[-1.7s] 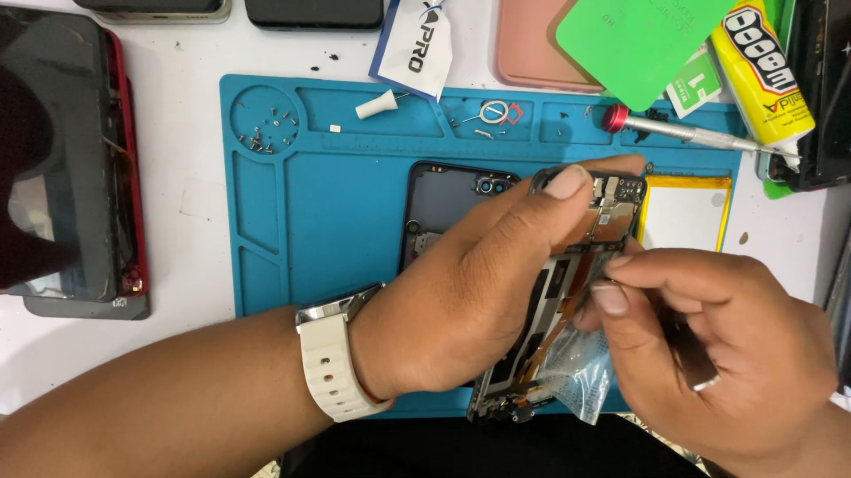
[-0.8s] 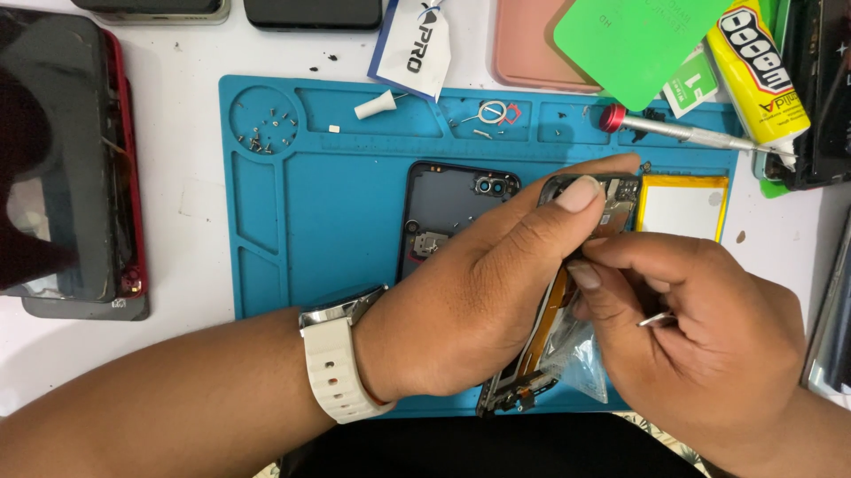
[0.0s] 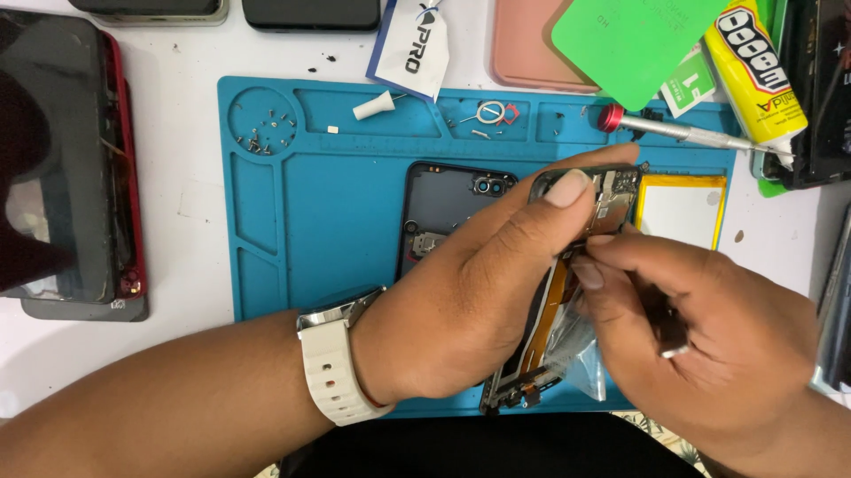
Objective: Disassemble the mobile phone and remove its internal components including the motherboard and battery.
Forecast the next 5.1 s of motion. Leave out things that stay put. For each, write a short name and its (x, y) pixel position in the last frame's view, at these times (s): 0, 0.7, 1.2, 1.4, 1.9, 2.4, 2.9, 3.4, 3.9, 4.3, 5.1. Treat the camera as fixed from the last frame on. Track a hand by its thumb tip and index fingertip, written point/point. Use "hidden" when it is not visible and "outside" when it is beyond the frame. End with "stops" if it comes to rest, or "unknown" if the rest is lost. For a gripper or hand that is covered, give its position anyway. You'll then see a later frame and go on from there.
opened phone frame with motherboard: (558, 289) (558, 287) (560, 288) (558, 290) (553, 289) (561, 292) (561, 293) (555, 293) (559, 291) (565, 288) (550, 260)
metal tweezers: (661, 325) (664, 351) (670, 350) (673, 351) (652, 359) (686, 365) (686, 353) (665, 356) (656, 351) (665, 356) (626, 338)
left hand: (572, 180)/(649, 150) (573, 188)/(644, 153) (572, 186)/(645, 147) (571, 185)/(642, 151) (566, 183)/(630, 151) (574, 196)/(645, 143) (567, 197)/(647, 148) (561, 190)/(631, 146) (575, 185)/(621, 146) (568, 180)/(640, 138) (521, 122)/(645, 196)
right hand: (598, 261)/(610, 235) (596, 265)/(598, 250) (598, 261)/(603, 251) (595, 265)/(597, 250) (585, 284)/(590, 249) (595, 266)/(608, 254) (594, 262)/(605, 252) (586, 280)/(596, 252) (581, 292)/(584, 246) (618, 273)/(599, 244) (592, 300)/(565, 290)

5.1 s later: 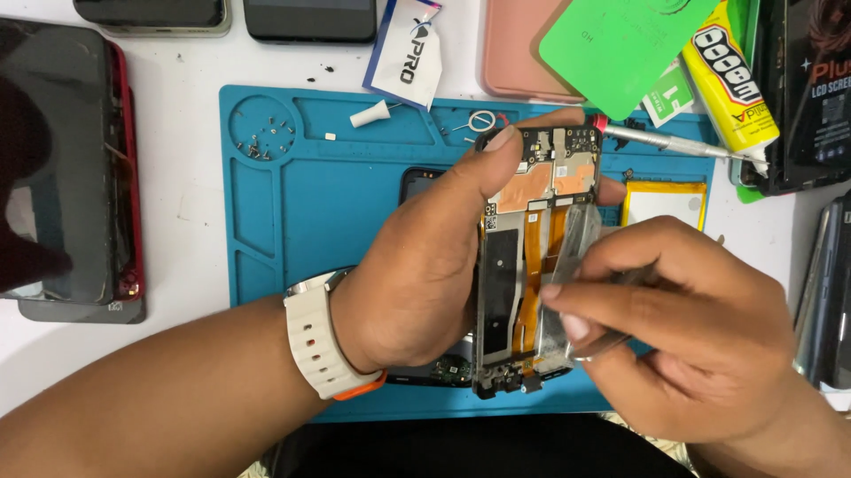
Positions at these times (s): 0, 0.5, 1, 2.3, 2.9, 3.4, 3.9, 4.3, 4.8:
opened phone frame with motherboard: (535, 259) (541, 264) (544, 263) (557, 265) (555, 263) (561, 267) (561, 267) (537, 231) (555, 239)
metal tweezers: (609, 335) (587, 307) (600, 324) (661, 283) (643, 287) (657, 267) (638, 275) (715, 272) (640, 264)
left hand: (506, 129)/(623, 199) (523, 150)/(610, 130) (520, 142)/(610, 139) (578, 262)/(604, 147) (569, 256)/(598, 138) (571, 269)/(606, 140) (581, 231)/(611, 147) (544, 165)/(585, 136) (560, 196)/(587, 107)
right hand: (577, 299)/(551, 290) (573, 294)/(542, 264) (584, 296)/(554, 275) (602, 271)/(589, 220) (590, 272)/(578, 217) (597, 260)/(602, 203) (584, 252)/(590, 241) (636, 269)/(653, 266) (561, 272)/(607, 247)

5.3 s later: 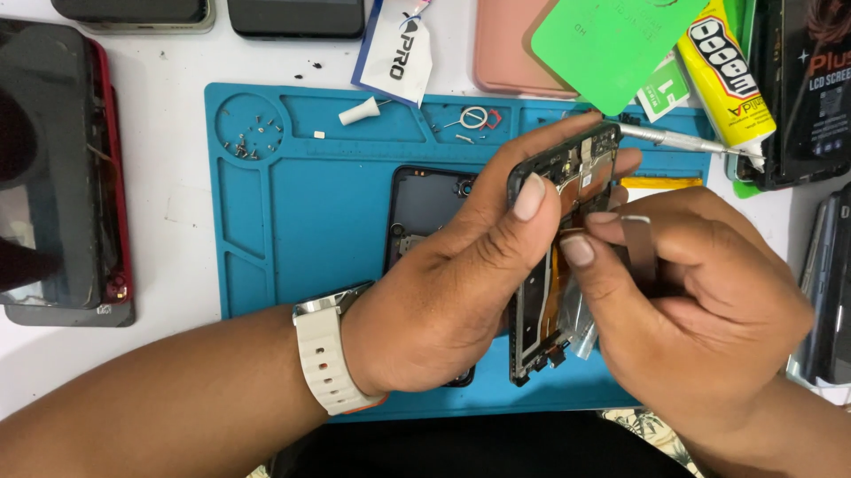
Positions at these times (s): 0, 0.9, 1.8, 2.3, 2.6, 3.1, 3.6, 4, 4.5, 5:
opened phone frame with motherboard: (556, 252) (556, 255) (546, 271) (560, 261) (552, 263) (547, 240) (550, 222) (546, 196) (533, 195) (530, 188)
metal tweezers: (641, 255) (630, 246) (591, 268) (648, 269) (677, 246) (727, 206) (696, 211) (791, 219) (587, 303) (580, 295)
left hand: (537, 193)/(600, 122) (542, 196)/(604, 122) (541, 188)/(569, 147) (532, 173)/(605, 140) (559, 184)/(599, 143) (576, 263)/(584, 97) (566, 228)/(566, 146) (566, 212)/(554, 121) (558, 201)/(550, 104) (544, 197)/(540, 101)
right hand: (576, 225)/(598, 227) (583, 223)/(593, 224) (570, 232)/(558, 227) (600, 249)/(586, 224) (584, 246)/(567, 226) (647, 241)/(699, 150) (641, 253)/(631, 209) (670, 235)/(714, 183) (559, 303)/(562, 285) (560, 293)/(569, 285)

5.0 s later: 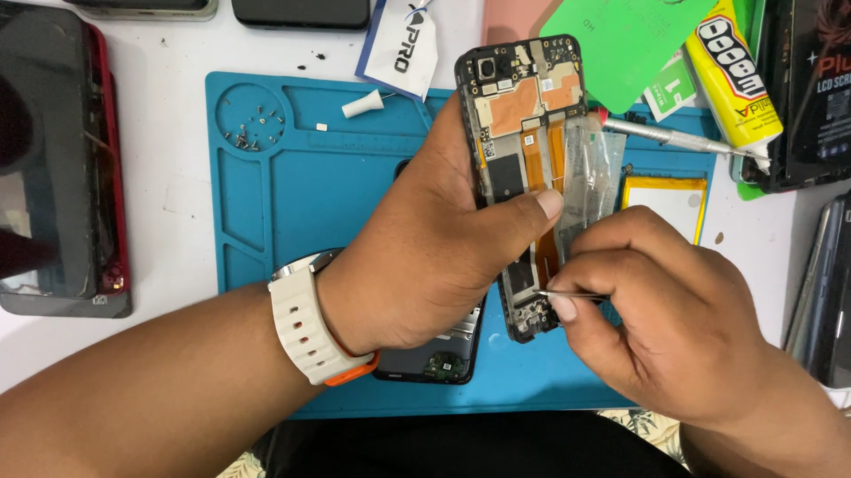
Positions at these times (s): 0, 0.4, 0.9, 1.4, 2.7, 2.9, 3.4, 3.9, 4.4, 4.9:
opened phone frame with motherboard: (536, 186) (533, 183) (530, 180) (528, 179) (535, 167) (540, 175) (552, 180) (559, 174) (557, 172) (567, 175)
metal tweezers: (582, 295) (570, 305) (577, 299) (576, 306) (694, 225) (668, 238) (684, 245) (685, 253) (655, 239) (658, 239)
left hand: (550, 195)/(548, 97) (546, 189)/(540, 93) (545, 185)/(537, 96) (542, 185)/(530, 96) (563, 187)/(538, 86) (570, 199)/(544, 85) (576, 244)/(553, 72) (566, 249)/(587, 99) (560, 250)/(579, 84) (567, 262)/(586, 84)
right hand: (562, 293)/(571, 284) (558, 300)/(561, 282) (569, 293)/(568, 280) (569, 305)/(573, 280) (641, 245)/(652, 194) (606, 235)/(635, 206) (614, 264)/(632, 193) (586, 256)/(630, 209) (595, 232)/(620, 195) (609, 235)/(613, 197)

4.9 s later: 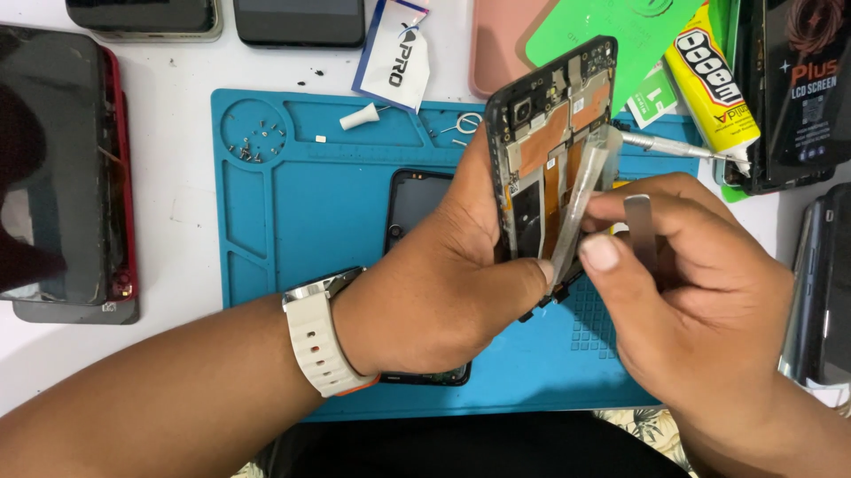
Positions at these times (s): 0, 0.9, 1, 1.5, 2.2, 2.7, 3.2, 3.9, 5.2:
opened phone frame with motherboard: (553, 179) (555, 193) (554, 193) (557, 193) (556, 194) (563, 235) (576, 274) (579, 257) (558, 197)
metal tweezers: (642, 239) (637, 236) (636, 233) (624, 242) (683, 225) (658, 252) (602, 271) (727, 230) (611, 334)
left hand: (556, 262)/(568, 95) (545, 262)/(569, 109) (549, 279)/(575, 113) (558, 279)/(576, 115) (553, 267)/(519, 60) (544, 289)/(566, 124) (552, 305)/(624, 179) (546, 291)/(633, 186) (525, 253)/(550, 89)
right hand: (596, 236)/(599, 200) (600, 256)/(594, 231) (605, 260)/(593, 212) (595, 272)/(564, 226) (649, 251)/(617, 219) (583, 236)/(617, 215) (587, 248)/(584, 238) (659, 221)/(666, 228) (593, 329)/(572, 303)

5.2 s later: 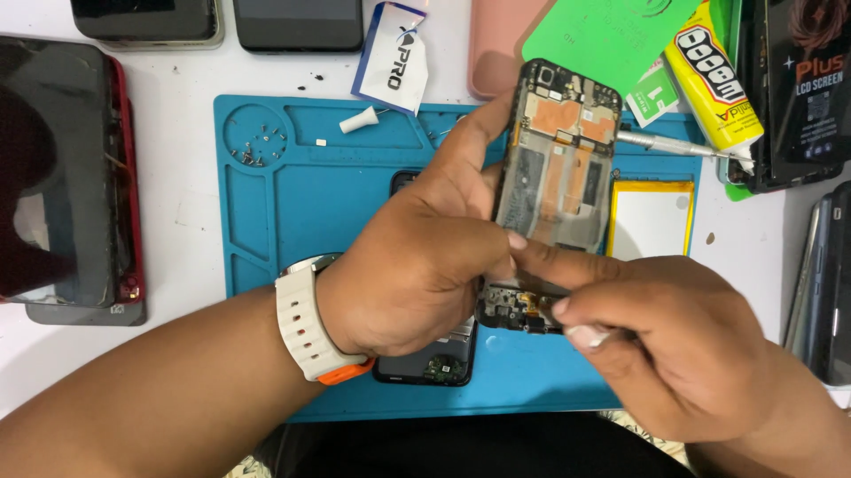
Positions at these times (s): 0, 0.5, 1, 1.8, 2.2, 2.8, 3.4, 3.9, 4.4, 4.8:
opened phone frame with motherboard: (552, 199) (537, 169) (464, 105) (479, 108) (488, 111) (540, 138) (562, 180) stops
metal tweezers: (605, 336) (636, 318) (510, 353) (523, 330) stops
yellow-edged phone battery: (650, 223) (650, 223) (650, 223) (649, 235) (748, 200) (740, 178) (606, 245) (594, 224) (586, 221) (580, 222)
left hand: (519, 256)/(544, 91) (512, 238)/(517, 55) (464, 104)/outside (460, 139)/outside (463, 149)/outside (515, 203)/outside (536, 255)/(537, 72) (530, 273)/(556, 76) (528, 270)/(548, 78) (538, 275)/(541, 71)
right hand: (589, 331)/(568, 305) (594, 320)/(566, 302) (506, 356)/(511, 336) (633, 217)/(699, 177) (748, 218)/(760, 172) (837, 188)/(834, 216) (669, 220)/(657, 144) (656, 200)/(663, 129) (651, 204)/(671, 145) (647, 200)/(668, 136)

